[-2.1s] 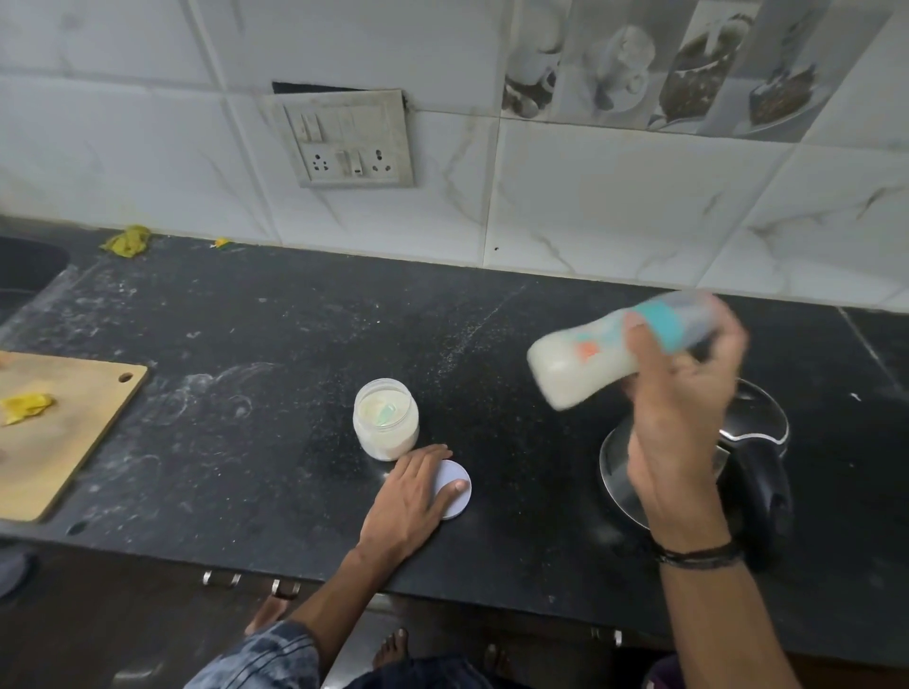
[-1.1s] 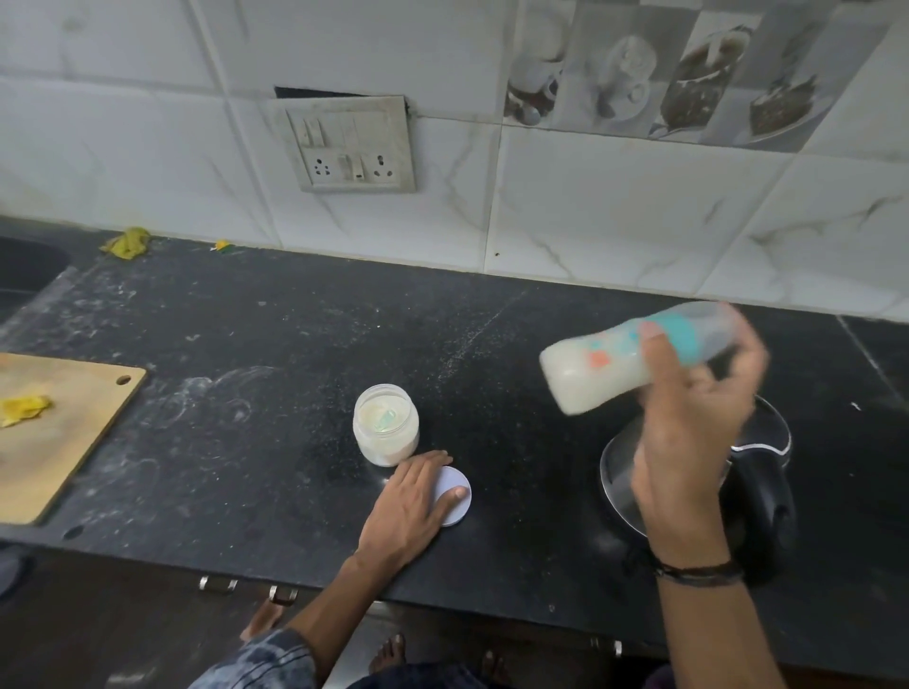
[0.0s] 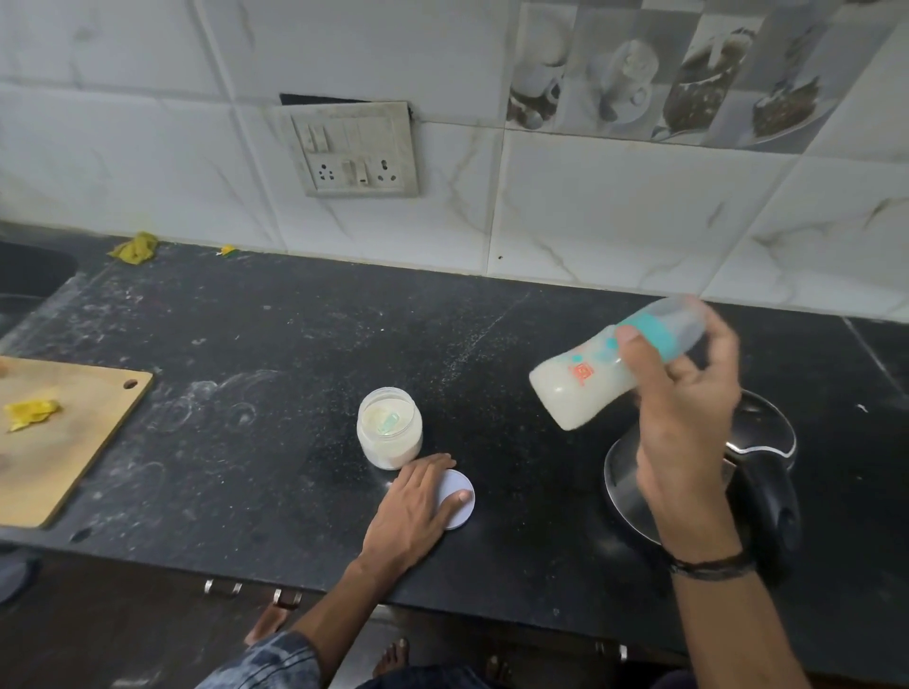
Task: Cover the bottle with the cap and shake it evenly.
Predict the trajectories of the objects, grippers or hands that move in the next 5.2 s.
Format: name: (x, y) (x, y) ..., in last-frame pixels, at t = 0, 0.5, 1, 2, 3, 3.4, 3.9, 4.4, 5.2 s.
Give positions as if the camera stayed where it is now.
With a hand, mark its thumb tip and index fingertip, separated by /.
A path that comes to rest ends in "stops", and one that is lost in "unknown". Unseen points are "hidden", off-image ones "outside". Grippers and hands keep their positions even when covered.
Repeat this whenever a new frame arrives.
baby bottle with teal collar and clear cap: (618, 361) (630, 355) (664, 349) (588, 381) (651, 355) (647, 360) (683, 355) (630, 372) (604, 390)
right hand: (629, 327)/(689, 304) (632, 323)/(696, 307) (661, 323)/(719, 317) (592, 350)/(649, 316) (655, 329)/(724, 310) (642, 332)/(706, 314) (686, 329)/(737, 320) (642, 343)/(703, 313) (607, 354)/(671, 325)

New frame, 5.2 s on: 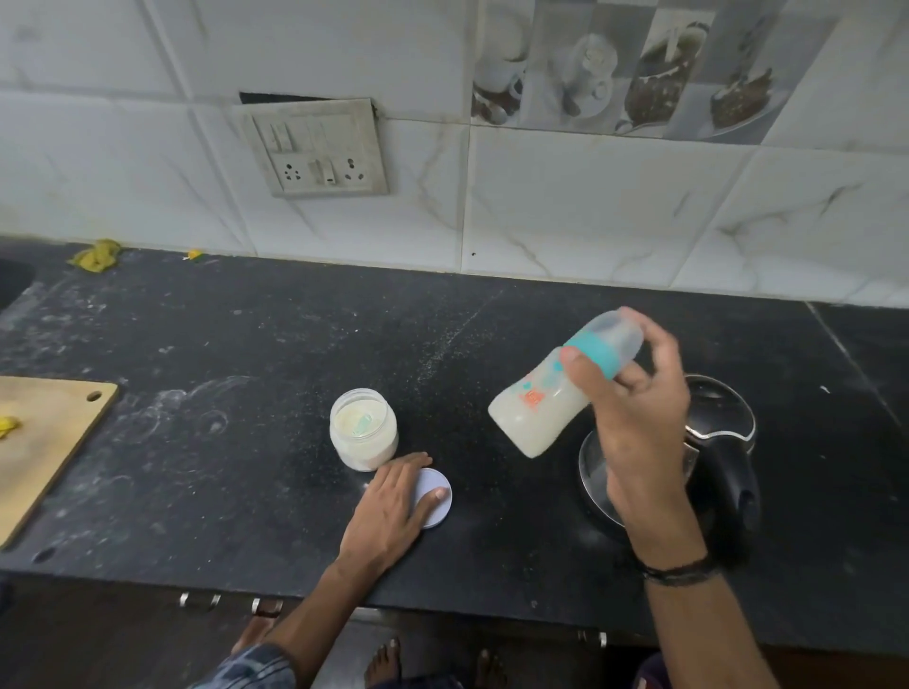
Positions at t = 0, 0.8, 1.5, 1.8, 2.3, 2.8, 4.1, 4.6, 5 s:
baby bottle with teal collar and clear cap: (567, 382) (621, 360) (567, 396) (564, 400) (597, 372) (638, 359) (590, 376) (572, 388) (644, 356)
right hand: (567, 347)/(629, 316) (616, 336)/(672, 315) (567, 369)/(626, 326) (558, 375)/(617, 323) (603, 342)/(672, 311) (637, 334)/(708, 320) (585, 342)/(660, 315) (574, 353)/(645, 321) (653, 325)/(722, 315)

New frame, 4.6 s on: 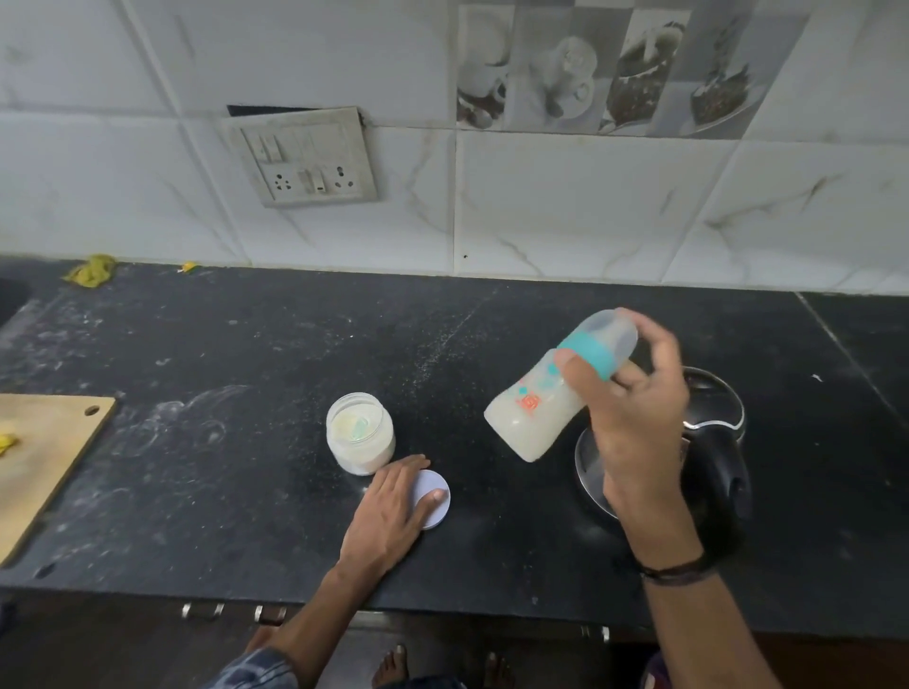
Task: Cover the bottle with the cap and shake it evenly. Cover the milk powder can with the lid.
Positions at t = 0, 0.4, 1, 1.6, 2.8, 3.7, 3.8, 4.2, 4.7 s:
baby bottle with teal collar and clear cap: (561, 384) (631, 349) (622, 351) (498, 424) (488, 432) stops
round lavender lid: (428, 499) (428, 499) (428, 499) (428, 499) (424, 496) (426, 487) (421, 478) (401, 439) (365, 410)
left hand: (437, 487)/(424, 459) (441, 485)/(428, 456) (440, 486)/(428, 459) (439, 485)/(426, 457) (426, 511)/(411, 473) (363, 467)/(319, 418) (367, 467)/(326, 415) (365, 462)/(332, 406) (374, 452)/(345, 400)
right hand: (560, 348)/(629, 315) (635, 318)/(703, 305) (626, 322)/(694, 309) (477, 431)/(504, 380) (447, 515)/(462, 477) (409, 522)/(433, 453) (406, 513)/(428, 445) (380, 472)/(405, 405) (349, 437)/(361, 365)

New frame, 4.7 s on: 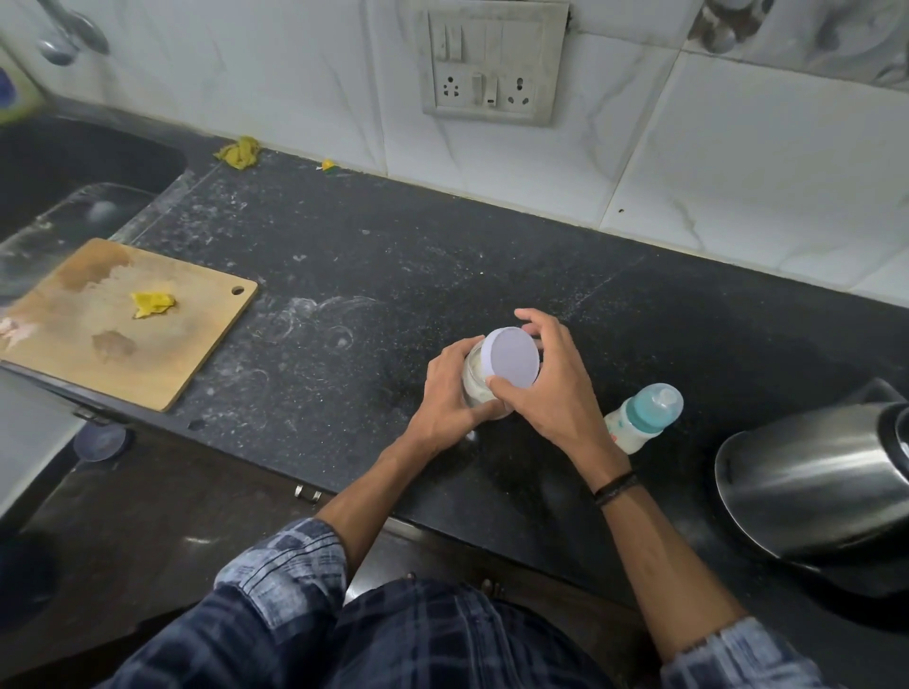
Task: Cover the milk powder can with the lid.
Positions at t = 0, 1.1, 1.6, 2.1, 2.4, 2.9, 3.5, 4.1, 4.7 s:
round lavender lid: (510, 358) (491, 361) (491, 359) (492, 361) (492, 362) (492, 361) (489, 359) stops
right hand: (492, 382)/(520, 311) (487, 390)/(491, 314) (475, 382)/(495, 314) (500, 395)/(487, 322) (503, 397)/(485, 333) (483, 390)/(490, 329) (467, 374)/(492, 331) (463, 369)/(492, 334) (464, 355)/(513, 349)

